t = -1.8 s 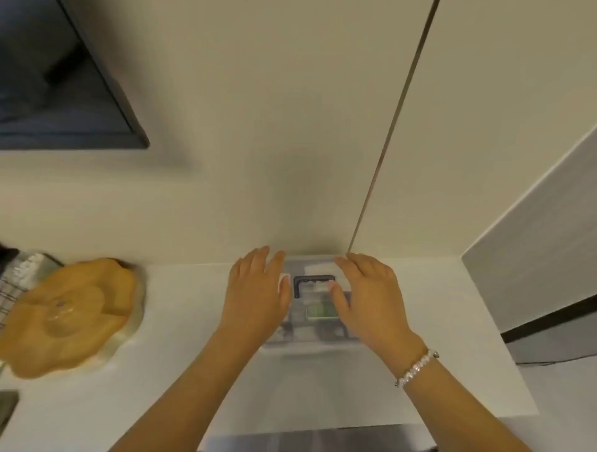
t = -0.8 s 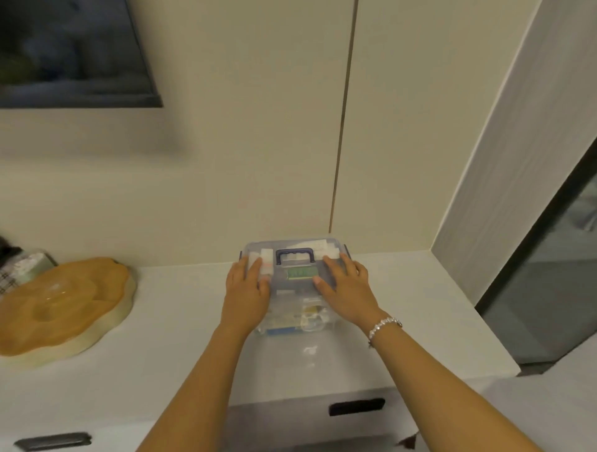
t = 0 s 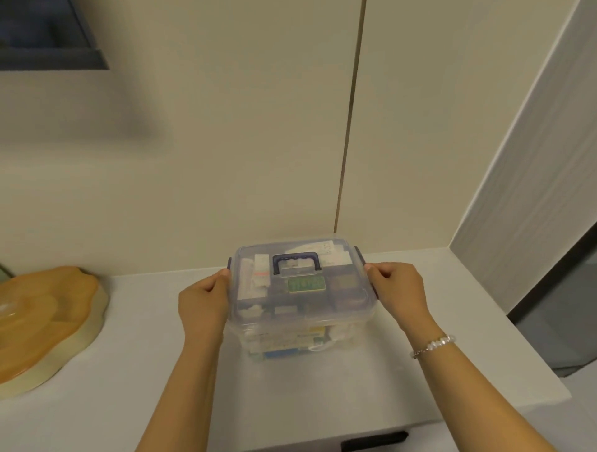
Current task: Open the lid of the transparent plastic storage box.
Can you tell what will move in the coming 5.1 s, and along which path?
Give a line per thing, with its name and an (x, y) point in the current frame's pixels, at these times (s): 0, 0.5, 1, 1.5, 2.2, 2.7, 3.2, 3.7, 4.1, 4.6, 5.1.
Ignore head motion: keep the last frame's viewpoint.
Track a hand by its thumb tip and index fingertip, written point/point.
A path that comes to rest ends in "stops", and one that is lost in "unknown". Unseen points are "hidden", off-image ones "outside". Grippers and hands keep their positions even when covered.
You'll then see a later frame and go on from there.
clear plastic lid with purple handle: (298, 279) (298, 279) (300, 272) (351, 252) (421, 282) (413, 299) (419, 304) stops
purple compartment tray: (298, 281) (298, 281) (298, 281) (298, 281) (298, 281) (298, 281) (298, 281) (298, 281) (298, 281) (301, 277) (303, 268)
left hand: (226, 272)/(236, 274) (218, 266)/(224, 291) (244, 262)/(225, 256) (294, 253)/(264, 221) (347, 291)/(343, 276) (344, 295)/(339, 283) (344, 294)/(342, 283) (297, 276)/(292, 267) (262, 278)/(253, 264) (261, 276)/(251, 264) (250, 266)/(249, 237)
right hand: (369, 264)/(377, 290) (378, 265)/(369, 286) (362, 255)/(355, 270) (438, 233)/(422, 233) (435, 297)/(429, 286) (419, 347)/(414, 337) (400, 308)/(394, 300) (351, 281)/(347, 274) (353, 273)/(355, 269) (359, 266)/(355, 266) (362, 260)/(366, 251)

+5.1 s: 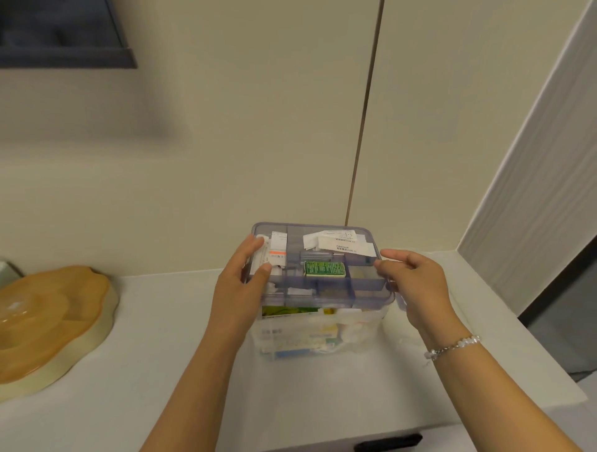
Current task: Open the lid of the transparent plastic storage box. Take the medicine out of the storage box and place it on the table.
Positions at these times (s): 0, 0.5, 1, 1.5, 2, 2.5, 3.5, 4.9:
purple compartment tray: (319, 266) (361, 275) (424, 268) (434, 289) (426, 293) (425, 293) (430, 292) (430, 292)
white medicine box with green field picture: hidden hidden (280, 302) (280, 302) (280, 302) (280, 302) (304, 298) (322, 277)
left hand: (267, 263)/(266, 234) (295, 265)/(291, 230) (341, 273)/(332, 250) (350, 283)/(345, 269) (349, 284)/(344, 270) (350, 284)/(345, 271) (306, 281)/(297, 271) (297, 255)/(288, 244)
right hand: (376, 259)/(380, 250) (419, 265)/(407, 273) (478, 283)/(471, 288) (459, 313)/(455, 307) (440, 322)/(440, 313) (447, 320)/(451, 318) (347, 282)/(349, 273) (346, 258)/(346, 251)

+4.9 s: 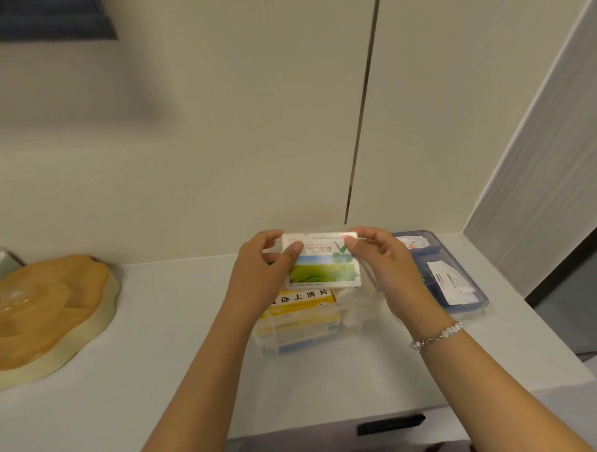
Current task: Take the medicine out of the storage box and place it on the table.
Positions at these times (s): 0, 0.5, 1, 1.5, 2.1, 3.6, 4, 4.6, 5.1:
white medicine box with green field picture: (321, 260) (437, 323) (445, 356) (448, 352) stops
white pill bottle with orange label: (345, 276) (345, 276) (345, 276) (345, 276) (345, 276) (353, 273) (354, 273) (364, 271) (375, 270)
white pill bottle with blue-striped label: hidden hidden hidden hidden hidden (298, 273) (301, 270) (315, 292) (322, 285)
left hand: (295, 238)/(286, 228) (394, 305)/(384, 301) (424, 349)/(419, 345) (413, 318)/(408, 302) (326, 307)/(329, 308) (312, 278)/(291, 268) (312, 269)/(293, 260) (328, 298)/(303, 274) (319, 272)/(306, 255)
right hand: (346, 240)/(346, 233) (456, 289)/(456, 290) (458, 327)/(457, 338) (455, 311)/(458, 301) (373, 298)/(370, 283) (342, 271)/(366, 238) (342, 274)/(368, 241) (355, 274)/(380, 242) (369, 270)/(396, 238)

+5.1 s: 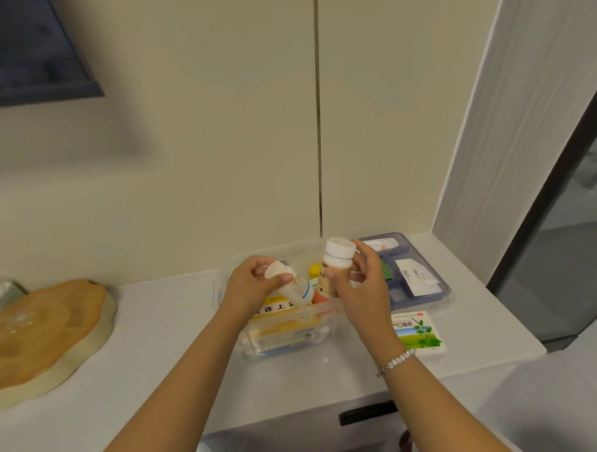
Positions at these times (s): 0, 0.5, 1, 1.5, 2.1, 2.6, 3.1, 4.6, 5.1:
white pill bottle with orange label: (336, 267) (419, 265) (485, 299) (488, 304) stops
white pill bottle with blue-striped label: (290, 283) (372, 264) (445, 297) (464, 306) (465, 309) (462, 305) (459, 300) stops
yellow medicine box: (280, 312) (280, 312) (280, 312) (280, 312) (280, 312) (280, 312) (287, 309) (373, 277) (417, 327)
left hand: (289, 274)/(279, 260) (365, 247)/(363, 228) (452, 288)/(447, 268) (468, 300)/(463, 276) (463, 301)/(461, 279) (373, 273)/(385, 263) (278, 282)/(282, 286) (337, 277)/(326, 275) (386, 323)/(377, 323)
right hand: (329, 267)/(352, 238) (415, 261)/(437, 229) (475, 301)/(489, 265) (481, 306)/(490, 276) (483, 301)/(487, 268) (411, 279)/(406, 259) (312, 285)/(307, 281) (408, 252)/(409, 253) (436, 315)/(440, 318)

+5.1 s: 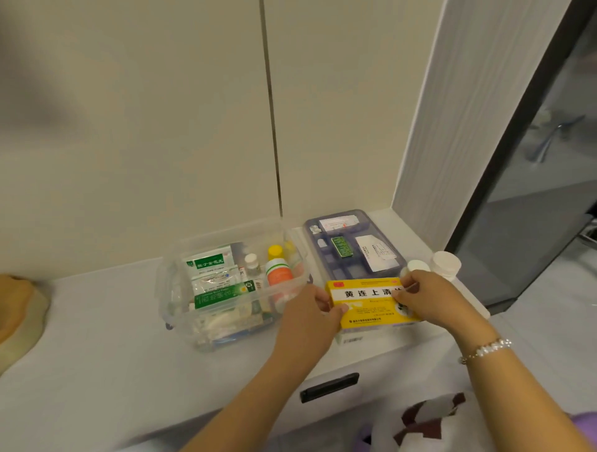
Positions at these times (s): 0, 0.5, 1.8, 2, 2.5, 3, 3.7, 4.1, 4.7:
yellow medicine box: (372, 302) (371, 302) (343, 294) stops
green and white medicine box: (227, 306) (227, 306) (237, 302) (234, 300) (227, 259) (311, 251) (372, 293) (368, 296) (342, 305)
left hand: (343, 301)/(334, 301) (344, 301)/(329, 303) (237, 278)/(233, 291) (240, 277)/(243, 281) (228, 237)/(237, 231) (273, 250)/(272, 242) (345, 303)/(337, 301) (345, 300)/(333, 304) (277, 252)/(282, 259)
right hand: (392, 289)/(396, 291) (389, 290)/(396, 276) (251, 266)/(256, 276) (255, 266)/(259, 277) (261, 250)/(266, 221) (347, 240)/(341, 231) (391, 277)/(389, 278) (382, 287)/(393, 288) (323, 263)/(323, 258)

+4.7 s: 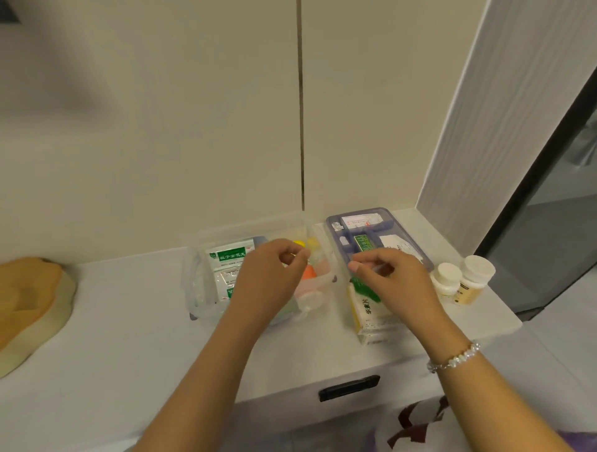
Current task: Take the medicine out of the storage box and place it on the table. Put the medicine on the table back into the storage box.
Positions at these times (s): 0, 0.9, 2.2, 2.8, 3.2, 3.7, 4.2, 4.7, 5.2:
green and white medicine box: (373, 303) (373, 303) (373, 303) (373, 303) (373, 303) (373, 303) (402, 307) (395, 278) (321, 236)
blue and green medicine box: (261, 311) (259, 310) (231, 339) (256, 354) (256, 357) (267, 367) stops
left hand: (304, 248)/(309, 255) (273, 282)/(256, 296) (247, 300)/(243, 304) (245, 347)/(228, 329) (247, 349)/(228, 327) (291, 317)/(294, 322) (363, 303)/(374, 306) (357, 279)/(359, 270) (288, 238)/(292, 228)
right hand: (351, 262)/(350, 256) (286, 262)/(296, 282) (294, 276)/(277, 279) (281, 336)/(284, 342) (278, 345)/(287, 351) (362, 281)/(356, 276) (409, 301)/(416, 301) (406, 277)/(414, 258) (352, 241)/(356, 223)

